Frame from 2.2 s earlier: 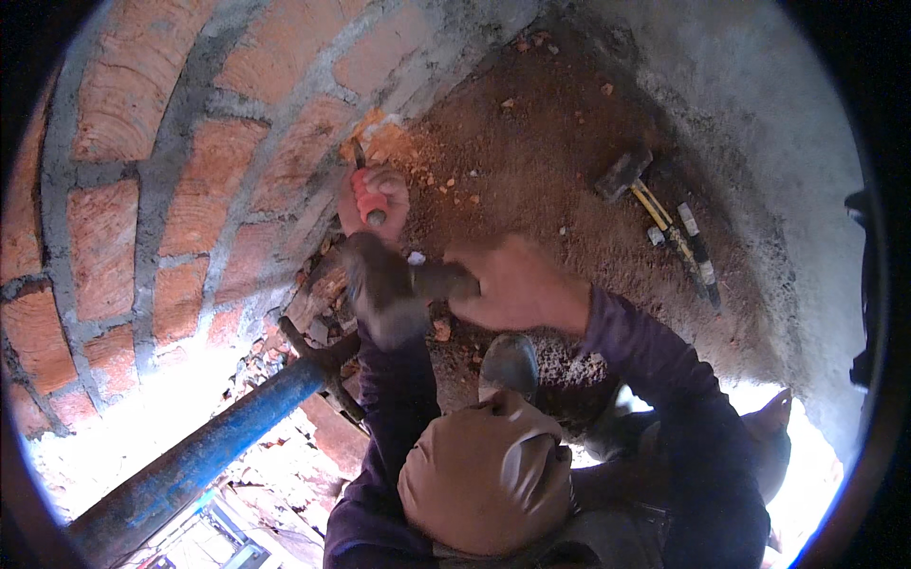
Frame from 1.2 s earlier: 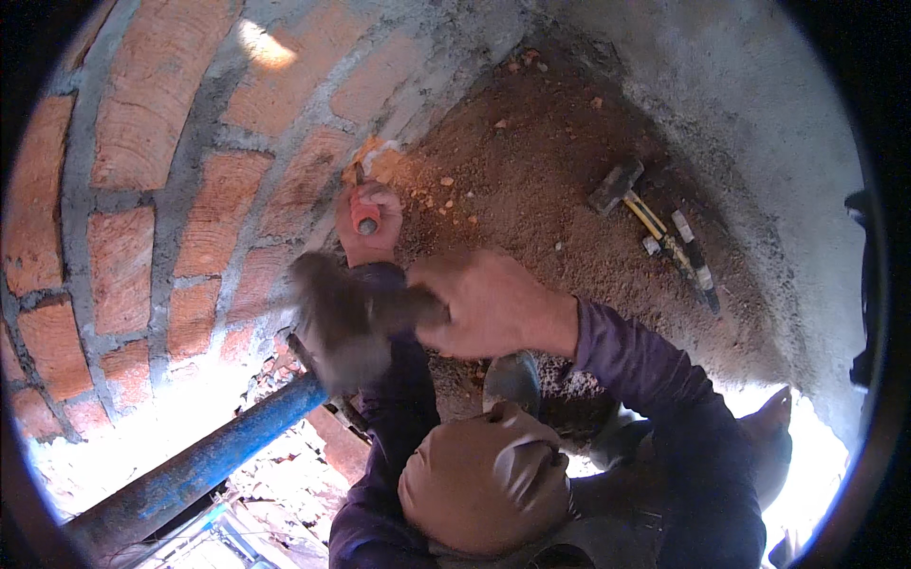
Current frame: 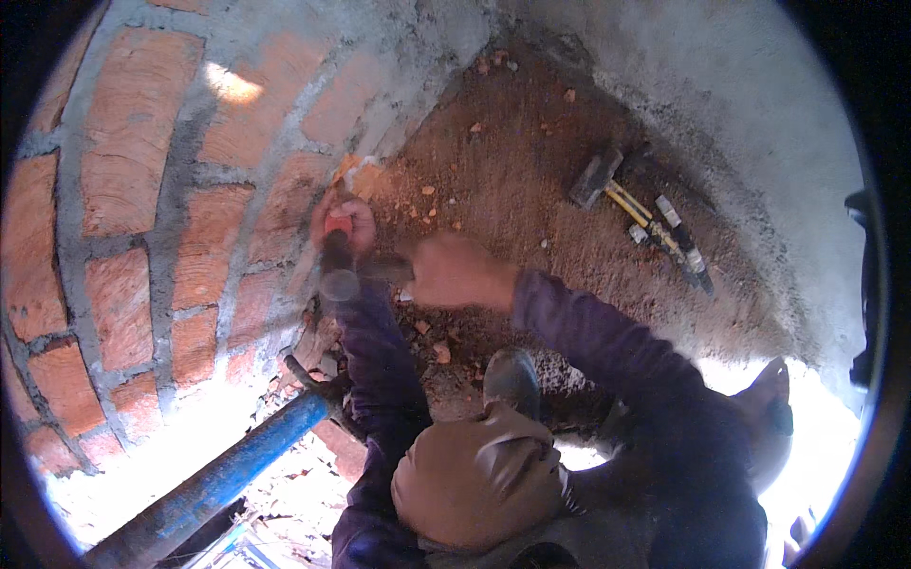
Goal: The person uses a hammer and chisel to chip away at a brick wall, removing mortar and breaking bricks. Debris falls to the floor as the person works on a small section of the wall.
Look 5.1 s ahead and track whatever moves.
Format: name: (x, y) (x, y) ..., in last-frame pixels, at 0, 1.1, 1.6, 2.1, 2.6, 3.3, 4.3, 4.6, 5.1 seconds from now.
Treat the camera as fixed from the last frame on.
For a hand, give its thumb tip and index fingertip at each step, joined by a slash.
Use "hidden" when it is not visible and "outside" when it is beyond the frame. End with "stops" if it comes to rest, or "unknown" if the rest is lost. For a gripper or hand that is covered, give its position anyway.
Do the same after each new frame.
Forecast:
chisel with red ribbed grip: (337, 216) (368, 210) (395, 222) (393, 209) (381, 196) (377, 177) (376, 171) (378, 175) (385, 176)
club hammer with wooden handle: (373, 269) (429, 257) (527, 229) (525, 227) (583, 179) (667, 319) (727, 439) (503, 206) (481, 203)
left hand: (331, 196)/(330, 203) (368, 200)/(375, 202) (373, 204)/(398, 210) (364, 190)/(384, 198) (353, 183)/(375, 182) (350, 164)/(363, 170) (352, 159)/(360, 176) (350, 160)/(358, 174) (354, 162)/(365, 172)
right hand: (407, 303)/(408, 281) (445, 274)/(461, 266) (523, 251)/(532, 256) (522, 249)/(531, 253) (523, 242)/(529, 230) (504, 279)/(504, 269) (520, 298)/(512, 279) (499, 261)/(498, 252) (472, 251)/(479, 245)

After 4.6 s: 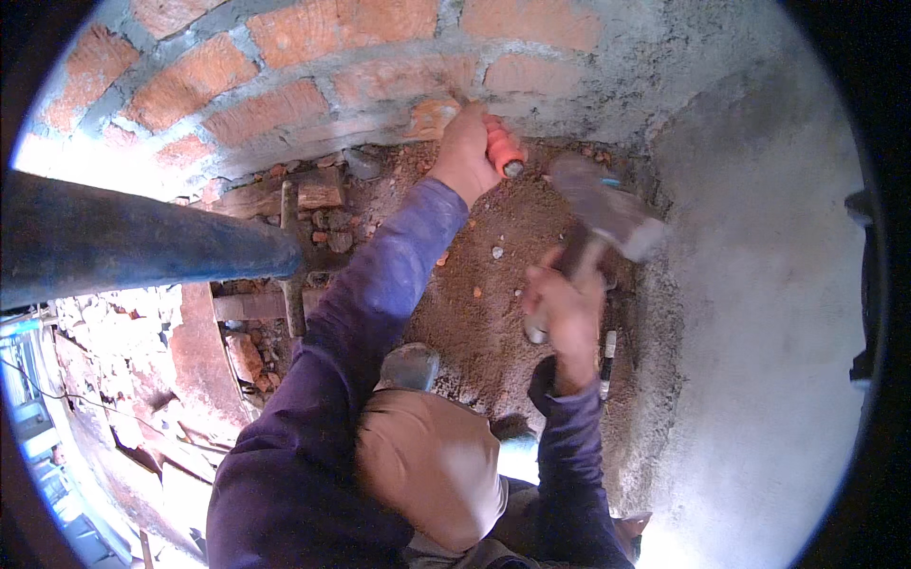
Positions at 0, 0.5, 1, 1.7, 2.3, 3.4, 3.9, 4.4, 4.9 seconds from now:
chisel with red ribbed grip: (494, 138) (492, 142) (475, 145) (478, 149) (497, 138) (501, 124) (499, 118) (499, 120) (506, 115)
club hammer with wooden handle: (584, 249) (576, 234) (519, 255) (574, 237) (667, 336) (710, 355) (762, 404) (801, 399) (794, 318)
left hand: (488, 107)/(485, 121) (484, 110)/(485, 125) (474, 124)/(476, 139) (474, 122)/(479, 140) (484, 106)/(491, 117) (502, 96)/(501, 106) (495, 86)/(502, 97) (494, 95)/(498, 101) (497, 91)/(502, 95)
right hand: (544, 278)/(546, 272) (537, 255)/(541, 255) (495, 276)/(497, 288) (532, 259)/(538, 265) (561, 258)/(570, 260) (617, 262)/(606, 256) (693, 287)/(697, 267) (769, 348)/(762, 312) (697, 301)/(699, 278)

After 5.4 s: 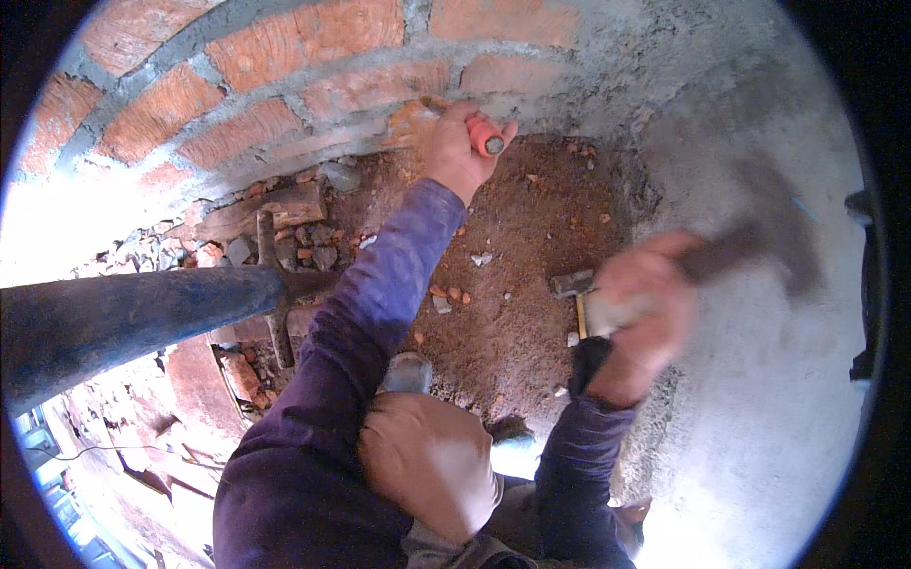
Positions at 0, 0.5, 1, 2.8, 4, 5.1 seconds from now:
chisel with red ribbed grip: (475, 128) (469, 135) (457, 119) (438, 160) (450, 162) (455, 144)
club hammer with wooden handle: (715, 259) (592, 236) (509, 210) (608, 286) (532, 265) (512, 257)
left hand: (472, 103)/(468, 112) (471, 111)/(468, 121) (457, 99)/(461, 106) (434, 129)/(436, 148) (454, 136)/(453, 149) (459, 119)/(455, 133)
right hand: (651, 284)/(635, 274) (556, 261)/(549, 255) (487, 247)/(489, 251) (551, 287)/(554, 289) (494, 285)/(497, 281) (486, 286)/(487, 282)

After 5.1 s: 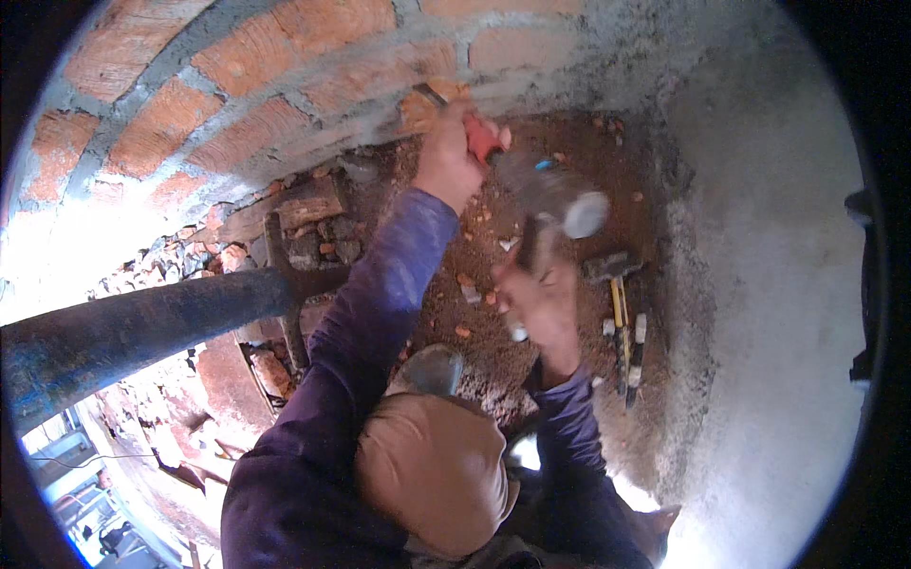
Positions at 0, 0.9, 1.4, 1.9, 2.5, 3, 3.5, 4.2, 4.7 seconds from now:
chisel with red ribbed grip: (470, 125) (471, 114) (479, 107) (475, 105) (480, 110) (488, 111) (485, 107) (489, 90) (482, 96)
club hammer with wooden handle: (537, 242) (707, 351) (790, 429) (817, 413) (810, 420) (823, 315) (731, 235) (837, 329) (705, 207)
left hand: (471, 99)/(469, 114) (462, 80)/(464, 89) (469, 78)/(466, 90) (464, 75)/(468, 83) (469, 80)/(470, 93) (480, 84)/(478, 91) (476, 82)/(476, 89) (480, 70)/(480, 76) (468, 72)/(472, 76)
right hand: (511, 274)/(512, 270) (588, 262)/(583, 250) (708, 276)/(700, 259) (772, 341)/(772, 312) (748, 342)/(739, 316) (771, 317)/(758, 303) (678, 274)/(665, 268) (814, 329)/(804, 276) (662, 246)/(651, 228)

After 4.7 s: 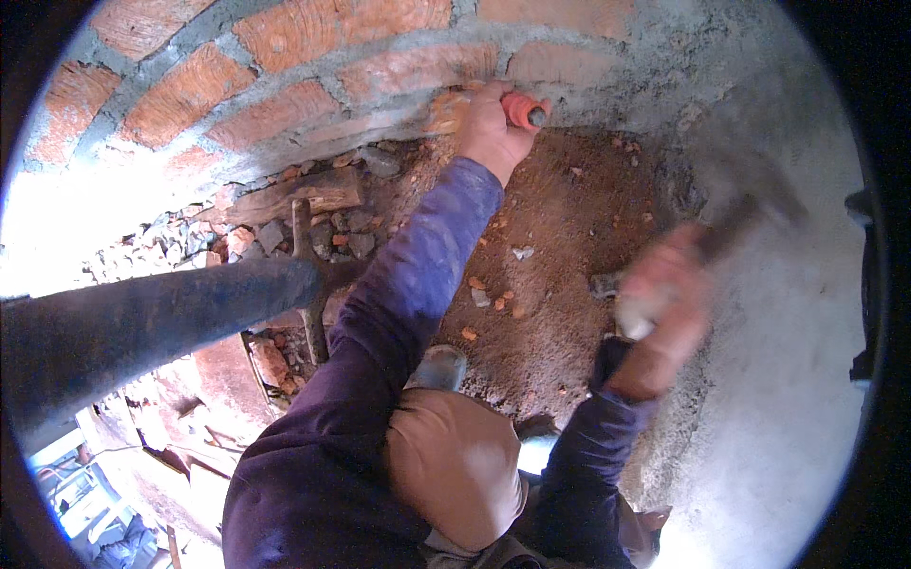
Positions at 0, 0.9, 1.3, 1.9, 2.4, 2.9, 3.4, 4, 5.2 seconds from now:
chisel with red ribbed grip: (514, 105) (518, 97) (515, 98) (515, 102) (512, 111) (499, 82) (500, 105) (482, 212) (448, 172)
club hammer with wooden handle: (719, 239) (744, 281) (824, 316) (834, 351) (738, 244) (624, 193) (557, 182) (562, 258) (567, 266)
left hand: (503, 80)/(506, 84) (515, 79)/(514, 81) (507, 79)/(508, 78) (505, 83)/(508, 84) (504, 90)/(505, 95) (489, 64)/(499, 62) (506, 81)/(508, 85) (488, 184)/(485, 197) (448, 150)/(451, 174)
right hand: (677, 271)/(667, 253) (652, 198)/(645, 194) (786, 295)/(786, 274) (796, 296)/(779, 272) (694, 297)/(682, 271) (599, 237)/(586, 237) (528, 229)/(524, 238) (541, 275)/(534, 286) (550, 264)/(542, 269)

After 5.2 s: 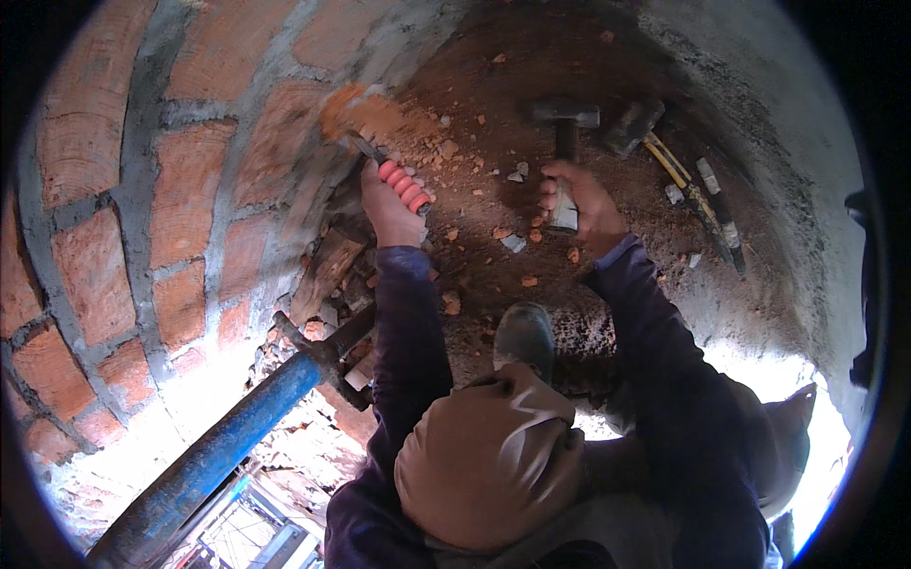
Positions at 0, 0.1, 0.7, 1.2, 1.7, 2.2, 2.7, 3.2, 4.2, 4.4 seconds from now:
chisel with red ribbed grip: (390, 172) (393, 175) (385, 152) (376, 147) (434, 175) (519, 193) (588, 205) (598, 210) (583, 236) (583, 236)
long dark steel chisel: (715, 149) (715, 149) (715, 149) (715, 149) (715, 149) (715, 149) (715, 149) (721, 157) (497, 188) (451, 183)
left hand: (373, 157)/(393, 171) (373, 158)/(394, 167) (369, 135)/(394, 133) (360, 135)/(381, 124) (424, 146)/(446, 156) (529, 181)/(527, 190) (594, 236)/(581, 215) (620, 234)/(610, 216) (517, 168)/(531, 175) (469, 162)/(482, 177)
right hand: (550, 165)/(548, 175) (551, 161)/(545, 168) (552, 160)/(549, 163) (550, 159)/(547, 161) (541, 159)/(540, 174) (625, 125)/(624, 118) (707, 150)/(708, 129) (730, 173)/(734, 164) (567, 182)/(576, 198) (565, 186)/(577, 175)

